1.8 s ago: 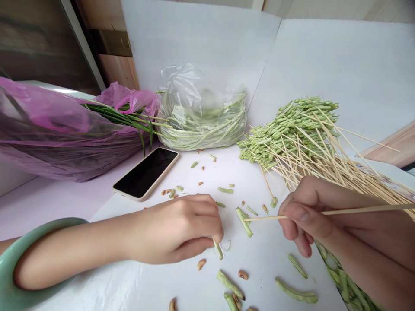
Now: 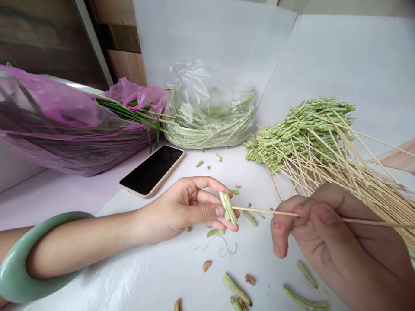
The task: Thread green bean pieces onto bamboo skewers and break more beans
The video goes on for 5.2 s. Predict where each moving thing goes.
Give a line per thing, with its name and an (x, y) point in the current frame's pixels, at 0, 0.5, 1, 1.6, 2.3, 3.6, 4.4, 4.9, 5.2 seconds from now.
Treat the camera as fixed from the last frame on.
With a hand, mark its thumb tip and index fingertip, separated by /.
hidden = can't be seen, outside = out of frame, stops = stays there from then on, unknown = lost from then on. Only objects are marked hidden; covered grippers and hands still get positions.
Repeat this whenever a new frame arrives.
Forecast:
bamboo skewer: (321, 218) (317, 218) (312, 231) (316, 237) (318, 241) (318, 200) (317, 234) (306, 259) (303, 270)
short green bean piece: (230, 208) (228, 209) (224, 211) (222, 214) (223, 220) (300, 203) (290, 229) (265, 239) (260, 245)
pale green bean piece: (225, 207) (222, 208) (219, 210) (219, 213) (219, 219) (292, 202) (281, 227) (257, 236) (253, 240)
small green bean piece: hidden hidden hidden hidden outside hidden (219, 223) stops
left hand: (233, 214)/(229, 202) (233, 215)/(230, 206) (232, 217)/(228, 213) (233, 221)/(226, 216) (228, 227)/(229, 220) outside (227, 221)/(229, 218) (234, 232)/(229, 222) (232, 231)/(224, 223)
right hand: (311, 202)/(302, 228) (305, 203)/(295, 225) (289, 221)/(281, 239) (283, 227)/(275, 242) (277, 235)/(270, 246) (333, 188)/(328, 208) (329, 226)/(326, 244) (304, 292)/(286, 269) (285, 291)/(278, 273)

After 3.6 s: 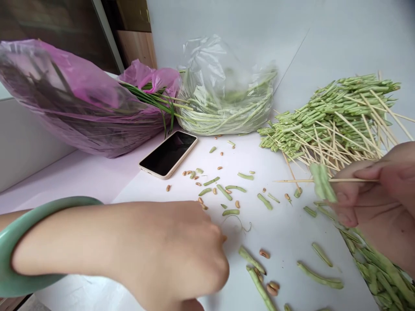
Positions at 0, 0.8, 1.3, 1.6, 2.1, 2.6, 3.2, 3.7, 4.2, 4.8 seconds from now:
bamboo skewer: (350, 180) (349, 210) (335, 231) (333, 240) (311, 242) (313, 248) (317, 257) (319, 257) (326, 256) (403, 221)
short green bean piece: (327, 183) (317, 206) (289, 214) (285, 218) (271, 213) (268, 211) (266, 210) (266, 208) (270, 209) (308, 198)
pale green bean piece: (318, 182) (306, 204) (281, 211) (277, 214) (266, 211) (262, 208) (261, 207) (261, 205) (264, 207) (300, 195)
small green bean piece: hidden (240, 200) (244, 194) (243, 196) (242, 192) (244, 191) (245, 192) (247, 192) (253, 194) (301, 193)
left hand: (190, 301)/(185, 286) (246, 199)/(248, 197) (255, 208)/(250, 199) (253, 207)/(244, 200) (246, 198)/(249, 194) (243, 204)/(256, 197) (242, 205)/(257, 194) (243, 204)/(257, 193) (249, 210)/(266, 198) (247, 201)/(261, 197)
right hand: (372, 166)/(361, 188) (364, 202)/(359, 219) (334, 257)/(310, 240) (311, 256)/(305, 242) (293, 255)/(274, 250) (298, 249)/(277, 250) (292, 243)/(272, 244) (282, 236)/(277, 249) (281, 237)/(282, 252) (338, 205)/(337, 225)

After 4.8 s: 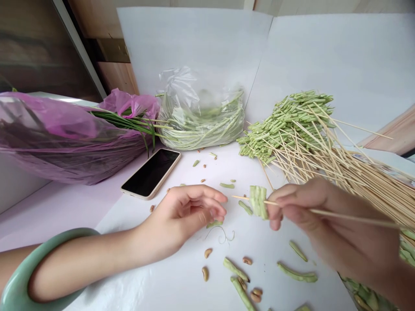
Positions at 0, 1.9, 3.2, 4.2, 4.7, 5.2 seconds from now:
bamboo skewer: (321, 213) (345, 289) (342, 197) (353, 222) (365, 236) (360, 207)
short green bean piece: (263, 203) (268, 294) outside (269, 295) (271, 305) (261, 306)
pale green bean piece: (257, 201) (262, 295) outside (264, 299) (265, 308) (257, 310)
small green bean piece: (253, 200) (256, 296) outside (259, 302) (259, 309) (251, 310)
long green bean piece: (243, 295) (259, 308) outside (247, 310) stops
left hand: (220, 212)/(232, 206) outside outside outside outside outside
right hand: (284, 205)/(283, 223) (272, 310)/outside outside (273, 291)/(295, 306) (266, 294)/outside (261, 291)/outside

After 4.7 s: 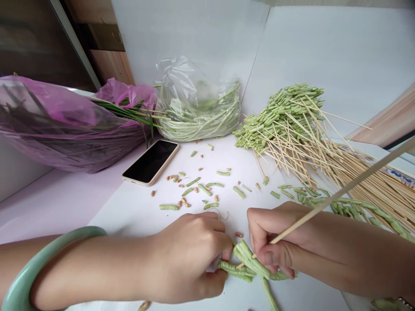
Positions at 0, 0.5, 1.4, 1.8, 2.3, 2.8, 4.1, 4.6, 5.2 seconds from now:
bamboo skewer: (331, 200) (330, 179) (305, 192) (289, 202) (371, 146) (360, 148) (384, 182) (326, 157) (307, 185)
short green bean piece: (255, 258) (248, 261) (240, 192) (230, 201) (306, 226) (300, 228) (297, 235) (267, 200) (237, 200)
pale green bean piece: (251, 261) (244, 263) (235, 192) (225, 200) (301, 229) (295, 231) (293, 239) (261, 202) (233, 201)
small green bean piece: (246, 262) (240, 264) (231, 191) (222, 199) (297, 231) (291, 233) (290, 240) (257, 203) (229, 200)
long green bean piece: (237, 269) (235, 269) (214, 191) (218, 200) (296, 234) (289, 235) (289, 244) (254, 206) (225, 203)
green bean piece: (238, 276) (236, 275) (210, 190) (214, 199) (291, 235) (286, 237) (285, 245) (250, 207) (220, 203)
curved green bean piece: hidden hidden (282, 246) (282, 246) (282, 246) (282, 246) (282, 246) (240, 216) (216, 204)
left hand: (218, 274)/(227, 276) (217, 274)/(228, 274) (224, 194)/(217, 187) (228, 203)/(221, 194) (229, 198)/(225, 192) (233, 203)/(227, 198) (233, 211)/(228, 202) (235, 218)/(228, 208) (232, 205)/(221, 207)
right hand: (252, 251)/(272, 262) (248, 250)/(267, 264) (252, 193)/(254, 204) (244, 204)/(245, 215) (306, 216)/(321, 220) (301, 225)/(313, 224) (308, 231)/(326, 243) (273, 185)/(284, 188) (248, 197)/(256, 204)

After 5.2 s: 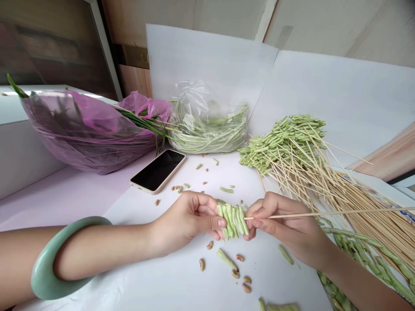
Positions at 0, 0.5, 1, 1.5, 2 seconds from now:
bamboo skewer: (311, 214) (301, 220) (299, 176) (287, 185) (273, 182)
short green bean piece: (243, 220) (240, 214) (223, 188) (217, 188) (220, 186)
pale green bean piece: (239, 220) (236, 213) (220, 189) (214, 187) (217, 186)
small green bean piece: (235, 219) (232, 210) (216, 187) (211, 185) (213, 184)
long green bean piece: (231, 221) (228, 212) (212, 190) (208, 187) (210, 187)
green bean piece: (226, 221) (223, 211) (208, 188) (203, 185) (206, 184)
curved green bean piece: (222, 222) (218, 211) (204, 188) (198, 185) (202, 183)
left hand: (239, 225)/(226, 225) (236, 217)/(228, 215) (222, 192)/(215, 193) (216, 186)/(212, 189) (222, 183)/(216, 193)
right hand: (254, 219)/(262, 227) (251, 218)/(255, 218) (332, 166)/(324, 171) (314, 189)/(303, 189) (306, 179)/(298, 185)

